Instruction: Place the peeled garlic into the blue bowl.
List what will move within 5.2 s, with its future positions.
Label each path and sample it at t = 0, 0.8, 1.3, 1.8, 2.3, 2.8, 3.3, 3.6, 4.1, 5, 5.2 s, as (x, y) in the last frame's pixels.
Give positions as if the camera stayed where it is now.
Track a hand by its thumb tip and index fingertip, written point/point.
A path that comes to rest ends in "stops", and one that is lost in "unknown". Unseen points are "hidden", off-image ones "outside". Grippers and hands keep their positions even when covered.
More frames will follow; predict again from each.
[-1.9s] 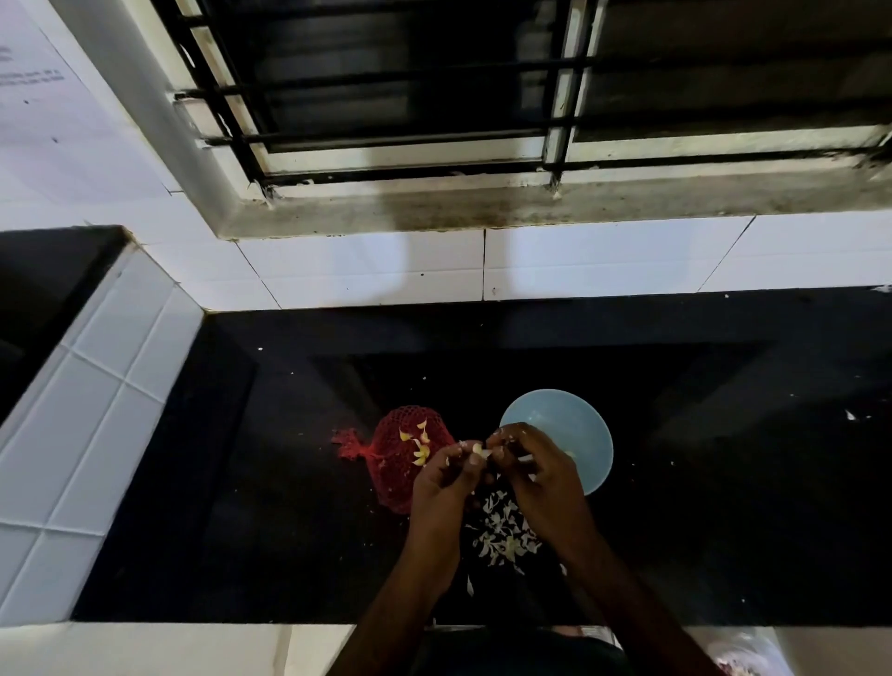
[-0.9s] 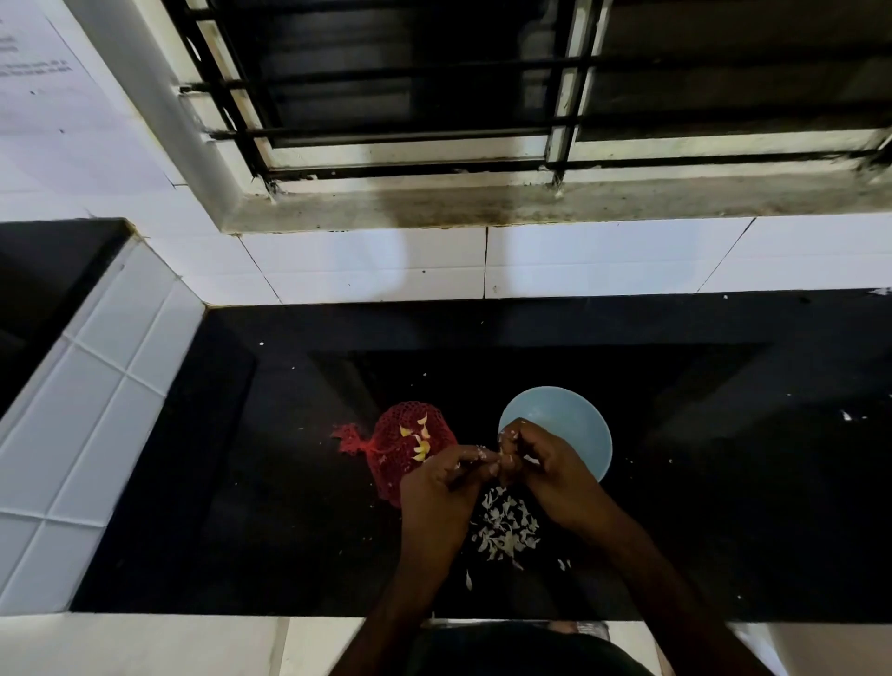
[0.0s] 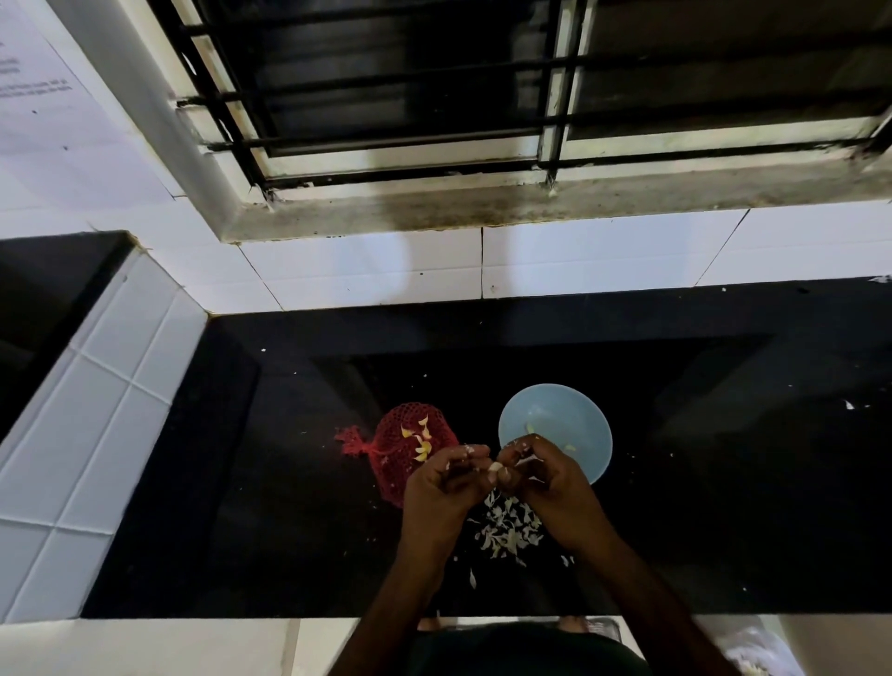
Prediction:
left hand: (493, 480)/(484, 454) (504, 477)/(512, 474) (502, 477)/(519, 471) (487, 477)/(495, 474) (485, 467)/(497, 469) (489, 458)/(497, 471) (492, 471)/(499, 489) (485, 471)/(499, 498) (485, 462)/(503, 495) (486, 466)/(503, 496) (491, 467)/(508, 491)
right hand: (494, 469)/(502, 460) (507, 469)/(508, 459) (501, 476)/(504, 457) (509, 461)/(506, 466) (496, 459)/(496, 463) (492, 453)/(489, 455) (495, 462)/(489, 470) (504, 451)/(500, 464) (491, 473)/(493, 475) (514, 470)/(497, 469) (512, 463)/(505, 470)

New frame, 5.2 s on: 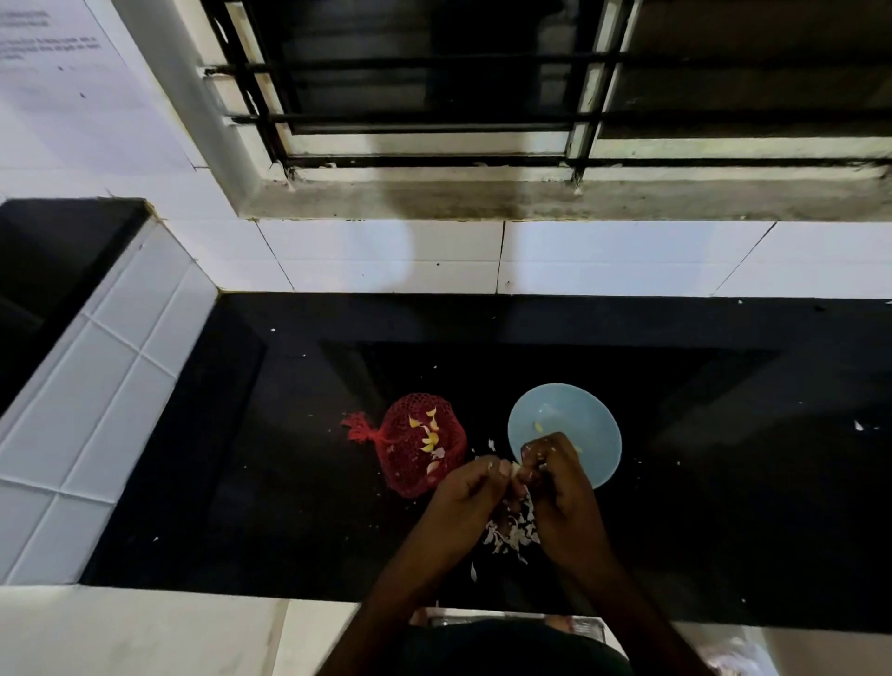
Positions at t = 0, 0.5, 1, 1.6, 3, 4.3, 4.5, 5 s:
yellowish garlic clove: hidden hidden hidden hidden hidden (434, 426) (453, 435) (474, 504)
left hand: (507, 463)/(523, 488) (504, 476)/(512, 472) (489, 506)/(483, 492) (494, 509)/(493, 502) (486, 466)/(504, 499) (423, 489)/(424, 493) (431, 491)/(433, 496) (467, 495)/(475, 519)
right hand: (527, 460)/(521, 467) (518, 469)/(508, 470) (519, 505)/(508, 496) (523, 522)/(512, 501) (577, 449)/(567, 446) (441, 431)/(435, 413) (456, 438)/(448, 432) (472, 514)/(480, 505)

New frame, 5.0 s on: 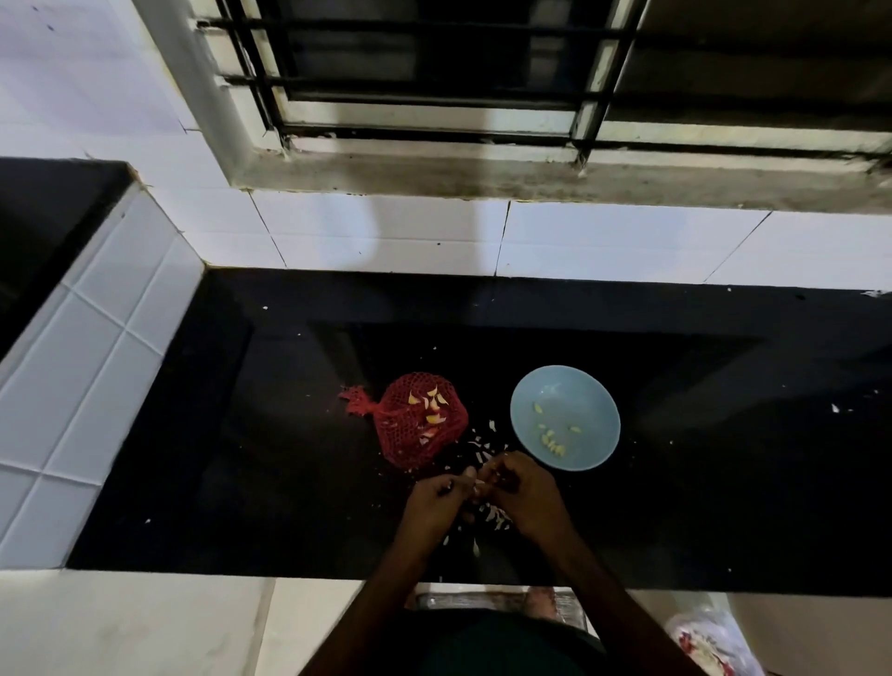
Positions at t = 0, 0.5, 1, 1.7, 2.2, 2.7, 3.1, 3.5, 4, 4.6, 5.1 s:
yellowish garlic clove: (478, 482) hidden hidden hidden hidden (441, 504) (441, 502) (444, 505) (444, 500) (444, 493) (493, 478)
left hand: (471, 473)/(479, 496) (475, 482)/(483, 506) (436, 479)/(430, 495) (433, 479)/(425, 491) (430, 483)/(423, 492) (429, 484)/(425, 494) (428, 492)/(430, 498) (431, 495)/(430, 497) (426, 491)/(425, 496) (431, 486)/(437, 484) (488, 489)/(492, 480)
right hand: (476, 492)/(484, 483) (483, 498)/(483, 500) (463, 498)/(462, 484) (478, 541)/(473, 518) (460, 502)/(463, 496) (445, 504)/(461, 513) (447, 505)/(450, 501) (450, 511)/(453, 504) (450, 510)/(450, 504) (450, 497)/(457, 514) (501, 471)/(482, 491)

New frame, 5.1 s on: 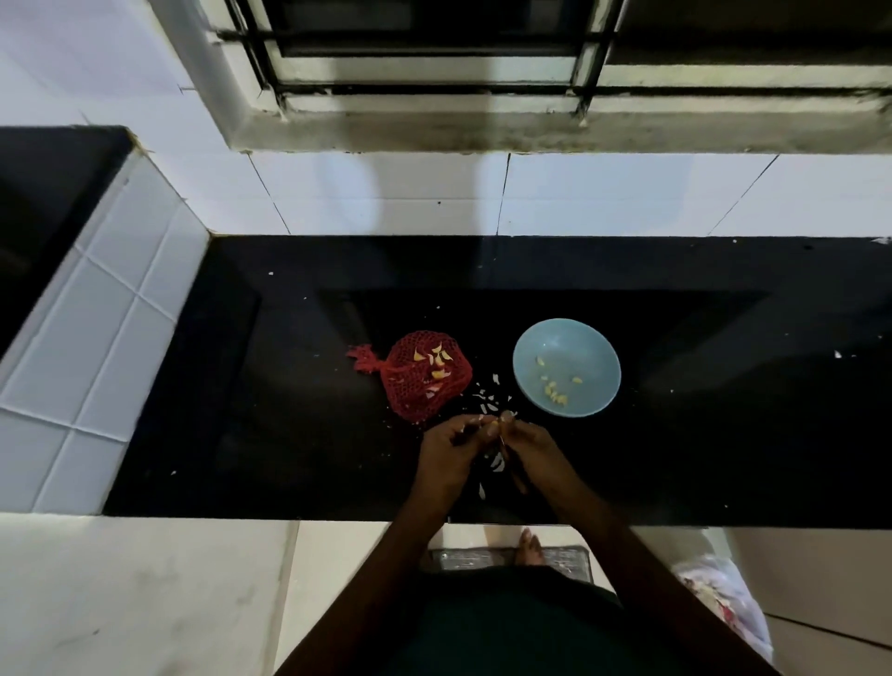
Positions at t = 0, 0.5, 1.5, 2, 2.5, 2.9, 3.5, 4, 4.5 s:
yellowish garlic clove: (495, 422) (558, 436) (565, 422) (566, 419) (515, 422) (505, 403) (489, 374) (493, 384) (512, 391)
left hand: (490, 433)/(494, 425) (556, 437)/(559, 438) (572, 436)/(559, 425) (567, 428)/(570, 413) (516, 430)/(509, 416) (500, 411)/(501, 392) (484, 380)/(488, 360) (489, 390)/(483, 379) (512, 400)/(508, 386)
right hand: (502, 414)/(484, 434) (556, 435)/(557, 431) (568, 426)/(571, 415) (587, 426)/(575, 407) (557, 413)/(543, 409) (511, 401)/(515, 397) (521, 407)/(505, 384) (507, 384)/(499, 378) (517, 384)/(521, 388)

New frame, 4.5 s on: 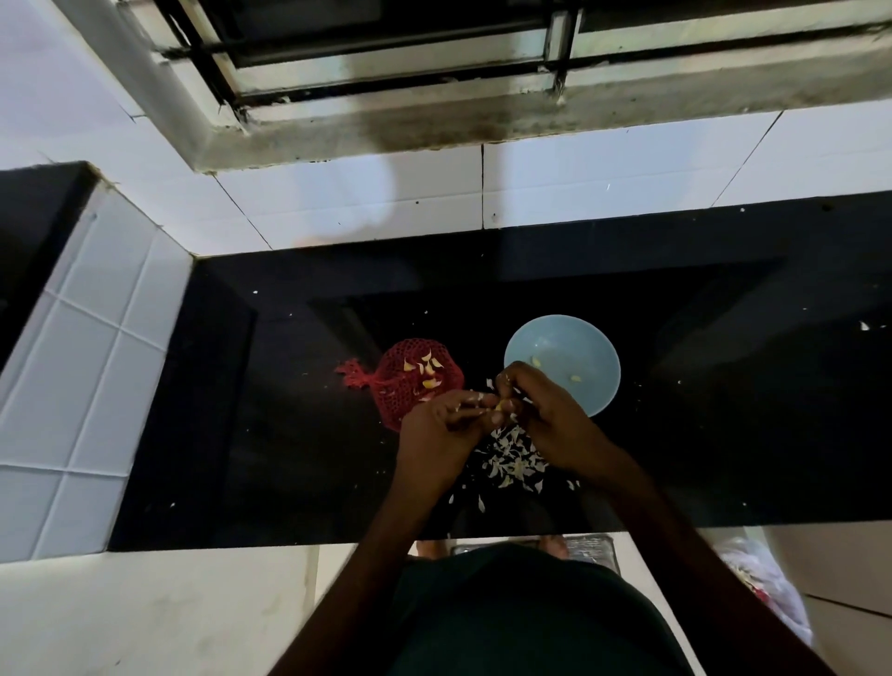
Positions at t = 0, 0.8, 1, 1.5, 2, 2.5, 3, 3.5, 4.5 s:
left hand: (499, 416)/(495, 400) (497, 417)/(503, 408) (493, 414)/(496, 402) (485, 410)/(474, 380) (497, 409)/(495, 388) (475, 404)/(485, 398) (480, 410)/(491, 406) (489, 412)/(495, 408) (498, 426)/(482, 404)
right hand: (505, 397)/(508, 402) (524, 404)/(507, 401) (519, 403)/(502, 391) (506, 400)/(505, 393) (525, 416)/(505, 393) (528, 422)/(509, 401) (495, 414)/(497, 399) (500, 414)/(503, 412) (513, 403)/(512, 417)

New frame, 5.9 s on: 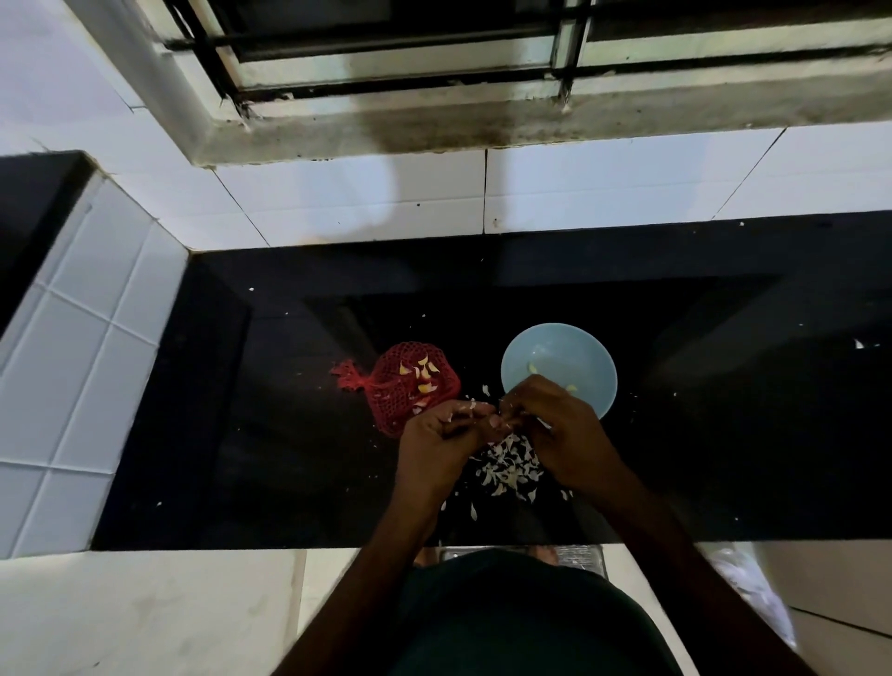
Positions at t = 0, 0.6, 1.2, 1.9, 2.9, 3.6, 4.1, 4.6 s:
yellowish garlic clove: (498, 420) (502, 421) (506, 422) (496, 408) (458, 328) (454, 333) (494, 324) hidden
left hand: (499, 424)/(496, 411) (501, 428)/(511, 421) (500, 422)/(501, 422) (492, 415)/(495, 393) (470, 416)/(479, 418) (466, 423)/(468, 423) (477, 422)/(478, 426) (485, 432)/(487, 438)
right hand: (514, 416)/(503, 411) (533, 443)/(505, 413) (523, 422)/(513, 416) (525, 419)/(504, 406) (500, 409)/(507, 410) (469, 328)/(462, 329) (500, 334)/(508, 328) (583, 370)/(580, 372)

